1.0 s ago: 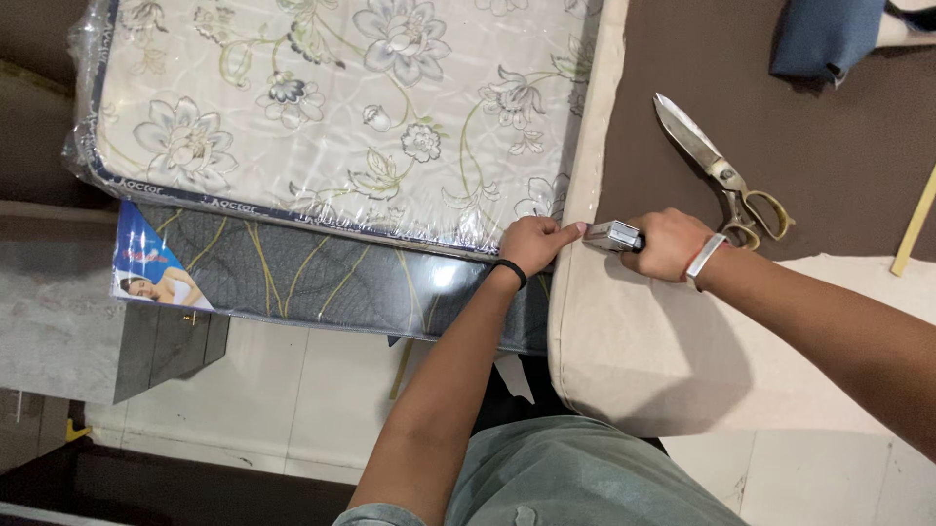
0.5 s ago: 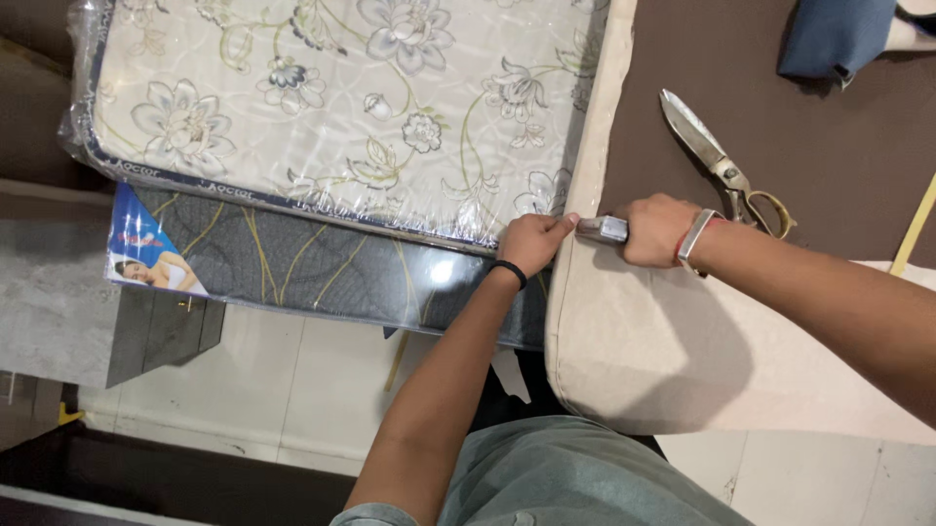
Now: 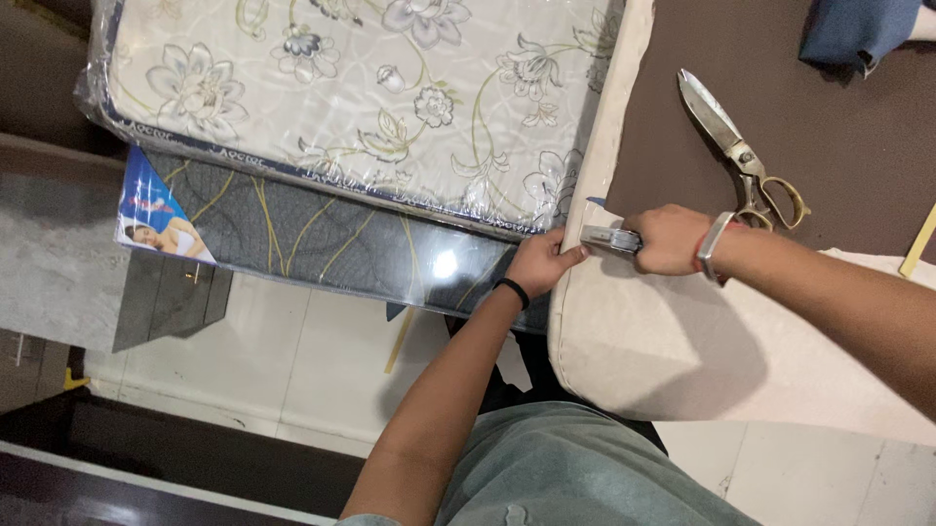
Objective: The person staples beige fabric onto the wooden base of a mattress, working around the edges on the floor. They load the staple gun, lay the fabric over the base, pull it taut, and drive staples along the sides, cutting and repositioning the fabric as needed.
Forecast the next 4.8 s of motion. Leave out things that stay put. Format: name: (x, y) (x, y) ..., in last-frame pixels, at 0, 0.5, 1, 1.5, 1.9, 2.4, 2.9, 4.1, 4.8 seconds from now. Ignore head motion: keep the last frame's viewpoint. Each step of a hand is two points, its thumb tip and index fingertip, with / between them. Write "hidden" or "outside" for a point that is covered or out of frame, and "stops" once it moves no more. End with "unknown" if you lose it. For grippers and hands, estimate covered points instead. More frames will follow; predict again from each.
metal staple gun: (616, 240) (622, 258) (618, 268) (607, 280) (605, 296) (607, 300) (602, 314) (603, 333) (688, 319)
left hand: (590, 250)/(585, 238) (587, 278)/(589, 258) (582, 283)/(585, 250) (579, 301)/(580, 247) (573, 302)/(579, 252) (577, 321)/(572, 258) (571, 319)/(573, 258) (540, 297)/(555, 273) (637, 262)/(631, 228)
right hand: (650, 261)/(639, 243) (648, 283)/(628, 256) (642, 297)/(630, 273) (622, 298)/(619, 282) (638, 315)/(623, 299) (630, 321)/(616, 300) (632, 330)/(619, 314) (615, 371)/(613, 343) (674, 342)/(676, 330)

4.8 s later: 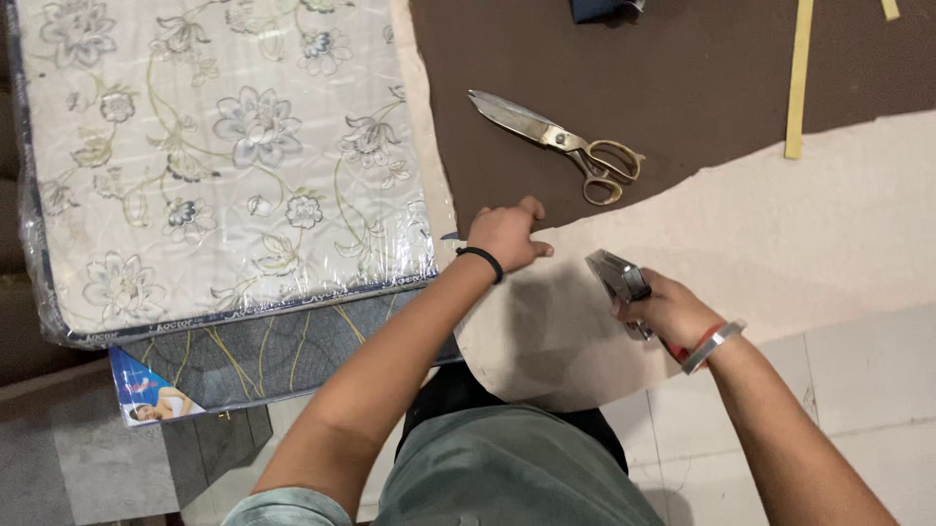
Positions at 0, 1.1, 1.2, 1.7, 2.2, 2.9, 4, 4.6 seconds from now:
metal staple gun: (622, 283) (606, 293) (606, 286) (594, 274) (577, 258) (563, 250) (536, 254) (519, 261)
left hand: (553, 251)/(537, 221) (567, 247)/(571, 246) (568, 244)/(571, 244) (566, 237)/(565, 233) (561, 231)/(555, 224) (525, 235)/(517, 233) (484, 208)/(503, 196) (475, 198)/(496, 194)
right hand: (616, 312)/(617, 297) (598, 309)/(597, 305) (594, 303)/(596, 303) (581, 292)/(594, 298) (573, 269)/(582, 275) (556, 271)/(576, 275) (523, 275)/(544, 278) (509, 281)/(529, 276)

